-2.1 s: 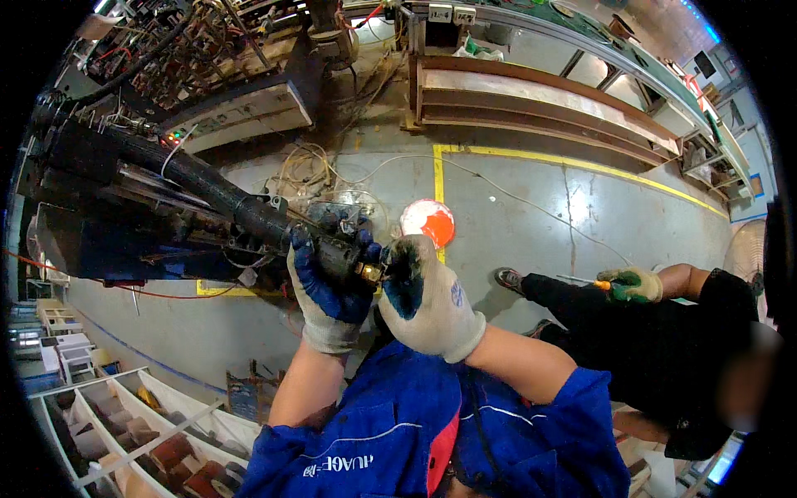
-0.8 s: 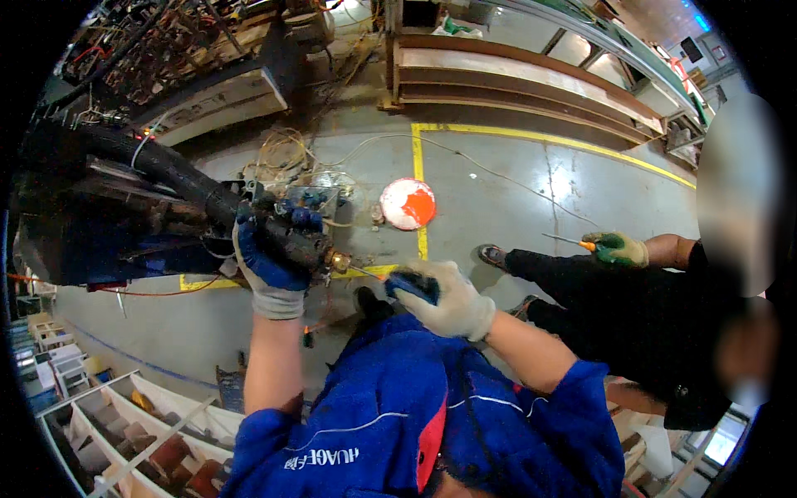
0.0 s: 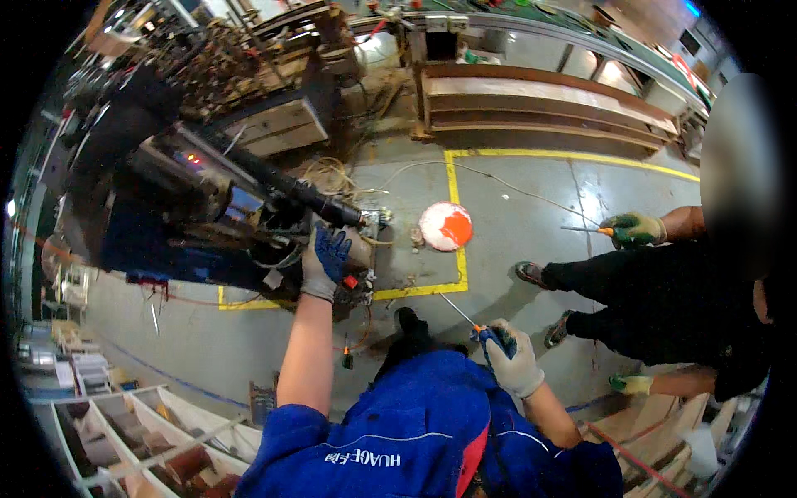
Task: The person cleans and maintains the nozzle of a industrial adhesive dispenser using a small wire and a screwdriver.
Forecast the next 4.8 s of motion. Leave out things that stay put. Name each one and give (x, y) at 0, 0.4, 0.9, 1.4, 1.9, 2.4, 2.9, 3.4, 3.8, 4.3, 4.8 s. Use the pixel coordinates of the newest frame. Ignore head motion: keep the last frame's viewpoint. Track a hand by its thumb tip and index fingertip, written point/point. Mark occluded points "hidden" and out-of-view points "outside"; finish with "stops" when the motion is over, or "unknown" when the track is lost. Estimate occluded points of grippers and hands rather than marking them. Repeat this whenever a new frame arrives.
orange and dark-handled screwdriver: (476, 327) (438, 372) (374, 418) (341, 452) (370, 445) (432, 374) (463, 420) (372, 371) (335, 371) (312, 354) (298, 342)
small dark metal nozzle: hidden hidden (366, 402) (331, 430) (348, 433) hidden hidden hidden hidden hidden (287, 337)
left hand: (311, 232)/(322, 222) (380, 364)/(387, 340) (368, 426)/(359, 382) (333, 434)/(322, 424) (341, 441)/(339, 428) (289, 426)/(290, 423) (285, 450)/(289, 453) (229, 389)/(232, 385) (240, 354)/(245, 350) (288, 339)/(289, 334) (286, 332)/(291, 332)
right hand: (484, 344)/(483, 336) (451, 386)/(447, 368) (387, 435)/(373, 403) (356, 471)/(338, 430) (380, 458)/(358, 438) (428, 383)/(433, 370) (456, 416)/(452, 418) (370, 372)/(370, 371) (323, 375)/(341, 374) (307, 357)/(317, 357) (299, 349)/(305, 342)

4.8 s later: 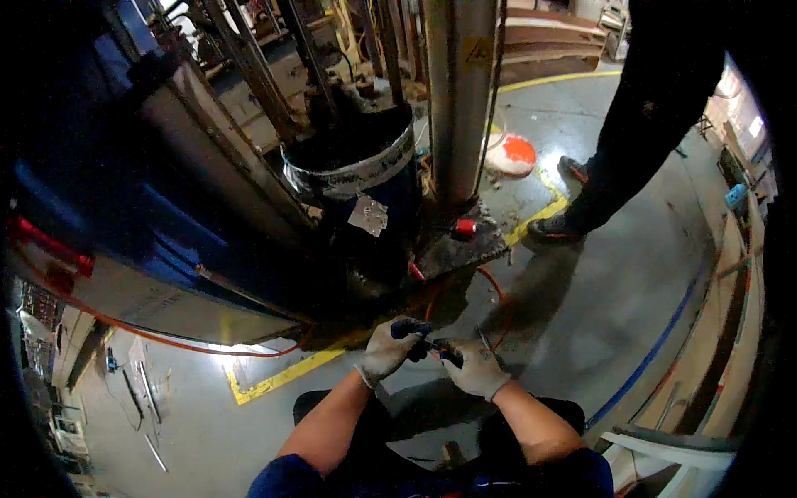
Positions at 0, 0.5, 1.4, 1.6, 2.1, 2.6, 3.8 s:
orange and dark-handled screwdriver: (436, 351) (444, 330) (446, 351) (444, 346) (431, 337) (446, 333) (397, 320)
small dark metal nozzle: (422, 341) (410, 313) hidden hidden hidden hidden hidden
left hand: (418, 329)/(424, 328) (414, 319)/(421, 318) (435, 330)/(443, 324) (435, 330)/(444, 327) (425, 322)/(437, 320) (428, 315)/(436, 312) (379, 287)/(378, 283)
right hand: (445, 362)/(447, 343) (464, 347)/(466, 329) (434, 355)/(442, 333) (432, 352)/(434, 328) (426, 346)/(426, 327) (449, 362)/(477, 316) (598, 496)/(679, 448)

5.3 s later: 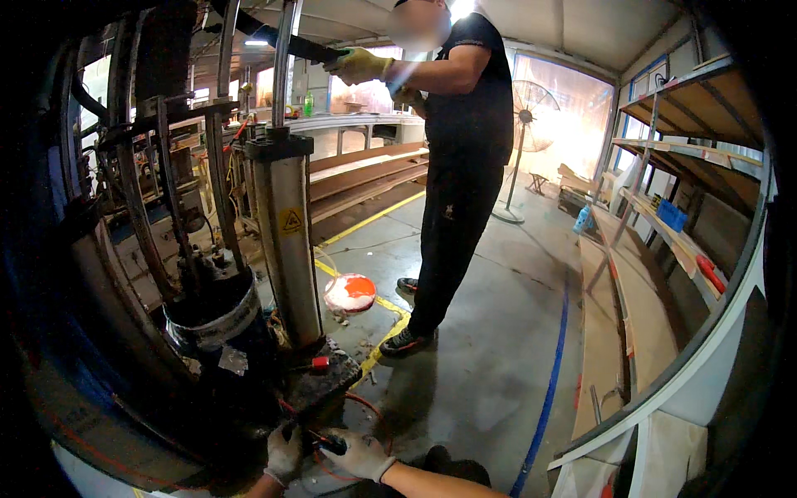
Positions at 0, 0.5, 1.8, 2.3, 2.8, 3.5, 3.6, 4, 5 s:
orange and dark-handled screwdriver: (324, 439) (317, 443) (311, 446) (320, 447) (316, 434) (327, 422) (329, 427) (335, 420) (333, 417)
small dark metal nozzle: hidden hidden hidden hidden (279, 419) (282, 414) (282, 413) (316, 431) (316, 436)
left hand: (300, 432)/(294, 427) (295, 424)/(300, 426) (288, 422)/(293, 420) (291, 420)/(294, 423) (274, 416)/(281, 419) (273, 416)/(278, 412) (276, 419)/(278, 408) (306, 435)/(298, 408) (312, 437)/(308, 422)
right hand: (326, 448)/(327, 435) (315, 450)/(313, 436) (313, 459)/(315, 439) (317, 458)/(317, 443) (321, 444)/(325, 434) (337, 431)/(343, 418) (340, 435)/(342, 426) (336, 437)/(334, 434) (329, 443)/(330, 430)

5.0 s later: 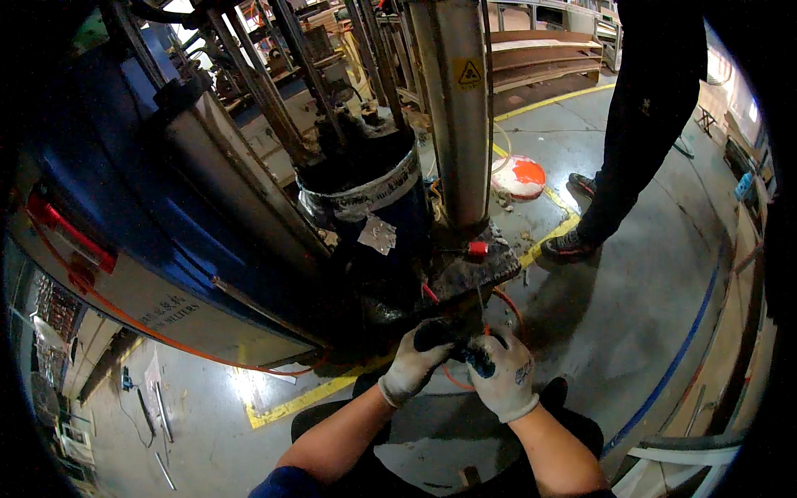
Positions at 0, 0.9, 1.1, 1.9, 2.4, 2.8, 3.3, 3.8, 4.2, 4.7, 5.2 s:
orange and dark-handled screwdriver: (486, 329) (474, 331) (473, 332) (480, 327) (476, 330) (465, 342) (463, 340) (480, 332) (483, 335) (460, 363) (483, 335)
small dark metal nozzle: (456, 346) (448, 348) (445, 349) (446, 349) (447, 349) (447, 358) (446, 359) (451, 356) (448, 343) (457, 349) (466, 355)
left hand: (452, 346)/(451, 326) (443, 344)/(453, 339) (435, 337)/(443, 330) (412, 325)/(418, 314) (443, 351)/(435, 326) (436, 359)/(446, 335) (434, 354)/(446, 338) (432, 352)/(445, 333) (441, 351)/(438, 321) (443, 341)/(451, 337) (453, 365)/(455, 340)
right hand: (469, 360)/(477, 344) (460, 357)/(464, 342) (457, 359)/(461, 340) (462, 356)/(472, 338) (459, 359)/(469, 339) (460, 374)/(462, 353) (464, 365)/(464, 349) (487, 345)/(479, 339) (485, 344)/(481, 336) (450, 387)/(456, 363) (483, 358)/(478, 348)

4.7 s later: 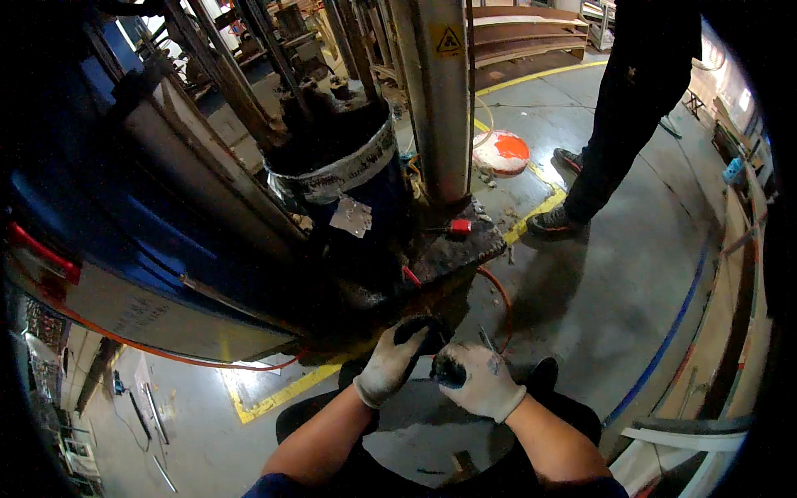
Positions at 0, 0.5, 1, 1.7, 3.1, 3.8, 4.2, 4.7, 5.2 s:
orange and dark-handled screwdriver: (448, 352) (471, 321) (465, 324) (457, 324) (464, 330) (463, 323) (464, 322) (466, 322) (479, 339)
left hand: (428, 329)/(438, 324) (441, 355)/(442, 327) (445, 363)/(438, 324) (429, 336)/(429, 320) (443, 363)/(446, 337) (439, 360)/(443, 336) (434, 349)/(434, 328) (433, 343)/(429, 325) (429, 333)/(419, 310)
right hand: (439, 378)/(443, 352) (473, 346)/(466, 335) (476, 338)/(461, 332) (458, 350)/(450, 335) (454, 360)/(461, 346) (449, 351)/(459, 341) (450, 345)/(459, 335) (450, 345)/(461, 332) (487, 327)/(478, 322)

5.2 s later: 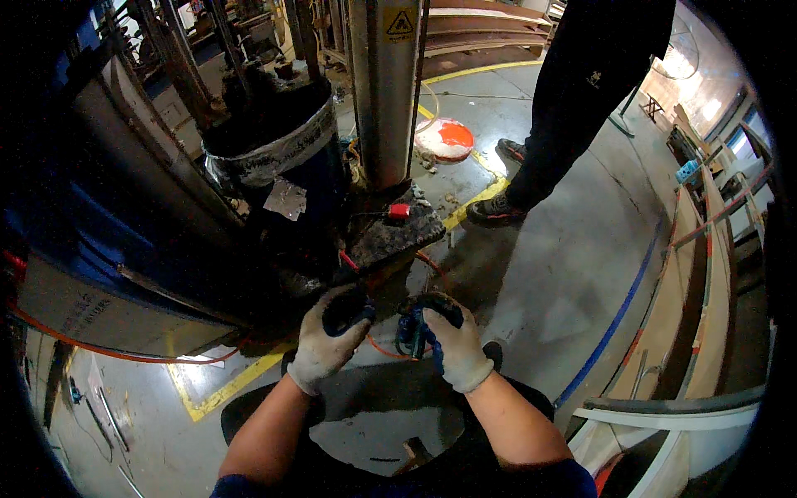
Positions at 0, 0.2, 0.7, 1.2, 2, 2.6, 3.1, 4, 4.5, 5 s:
orange and dark-handled screwdriver: (416, 324) (416, 329) (396, 307) (393, 309) (375, 328) (373, 322) stops
small dark metal nozzle: (369, 311) (390, 323) (383, 329) (378, 323) (345, 299) (345, 299) (347, 299) stops
left hand: (364, 318)/(353, 295) (379, 337)/(376, 306) (379, 340)/(371, 311) (366, 324)/(366, 311) (337, 294)/(346, 290) (337, 295)/(343, 288) (341, 294)/(346, 293) (345, 295)/(351, 289) stops
right hand: (424, 311)/(414, 306) (422, 310)/(410, 305) (402, 324)/(397, 321) (393, 335)/(390, 323) (387, 350)/(377, 336) (391, 344)/(381, 326) stops

